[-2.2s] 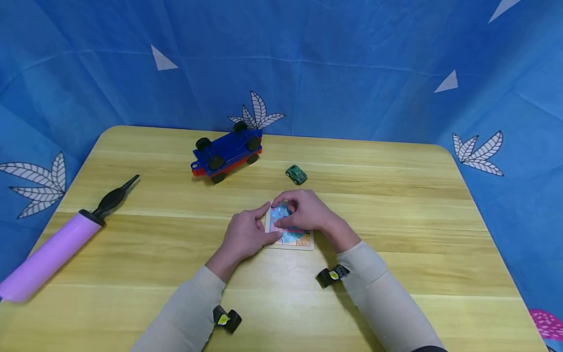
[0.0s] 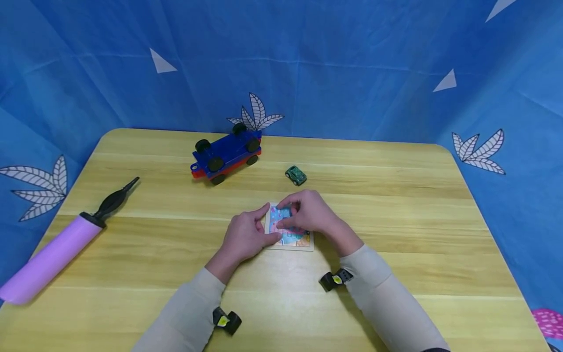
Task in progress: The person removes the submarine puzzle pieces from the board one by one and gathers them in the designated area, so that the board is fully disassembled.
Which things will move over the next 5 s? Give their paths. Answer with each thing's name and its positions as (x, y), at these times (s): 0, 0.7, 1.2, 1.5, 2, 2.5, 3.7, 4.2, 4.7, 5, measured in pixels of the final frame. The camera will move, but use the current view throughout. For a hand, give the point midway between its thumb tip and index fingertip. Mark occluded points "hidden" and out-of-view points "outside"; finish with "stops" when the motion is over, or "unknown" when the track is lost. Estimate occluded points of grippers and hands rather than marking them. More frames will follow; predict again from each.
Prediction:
blue and pink corner puzzle piece: (276, 213) (276, 213) (276, 213) (277, 212) (277, 213) (283, 214) (313, 211) (324, 210) stops
right hand: (279, 217) (279, 215) (281, 214) (281, 215) (283, 216) (289, 215) (319, 213) (330, 211) stops

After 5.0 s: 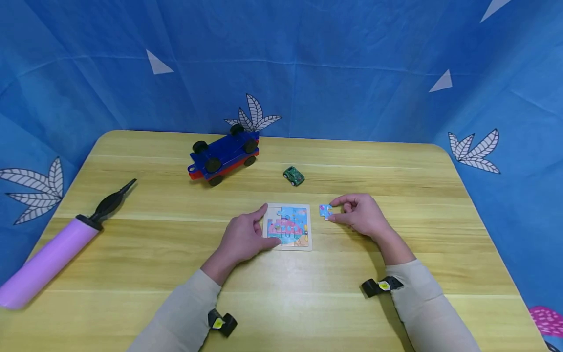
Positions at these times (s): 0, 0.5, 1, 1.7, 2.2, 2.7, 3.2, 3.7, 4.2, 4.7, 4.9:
right hand: (331, 212) (331, 211) (328, 212) (297, 216) (284, 213) (284, 215) stops

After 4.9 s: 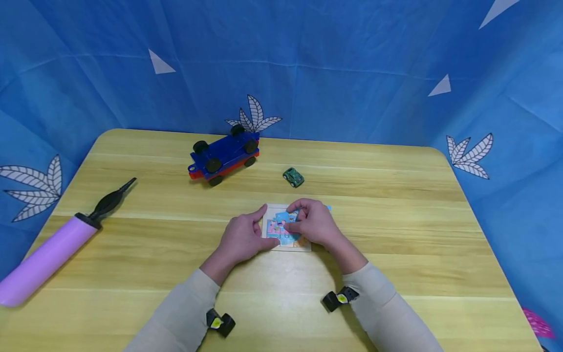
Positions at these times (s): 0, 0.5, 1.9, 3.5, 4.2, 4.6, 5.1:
light blue edge puzzle piece: (284, 217) (284, 221) (335, 218) (344, 211) stops
right hand: (287, 219) (290, 222) (339, 221) (347, 213) (347, 213) (342, 213) (318, 216)

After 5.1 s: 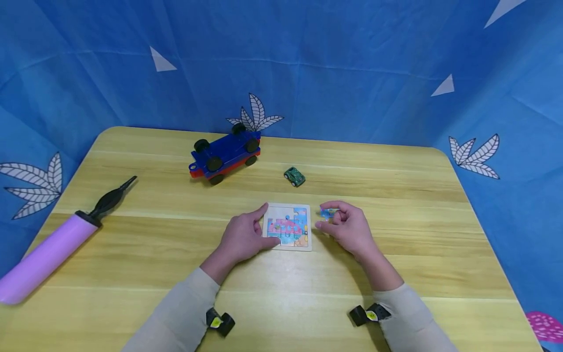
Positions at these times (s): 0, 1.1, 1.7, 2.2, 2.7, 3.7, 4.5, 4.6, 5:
right hand: (319, 216) (295, 223) (294, 222) (297, 219) (298, 221) (299, 222) (301, 220) (302, 220) (310, 223)

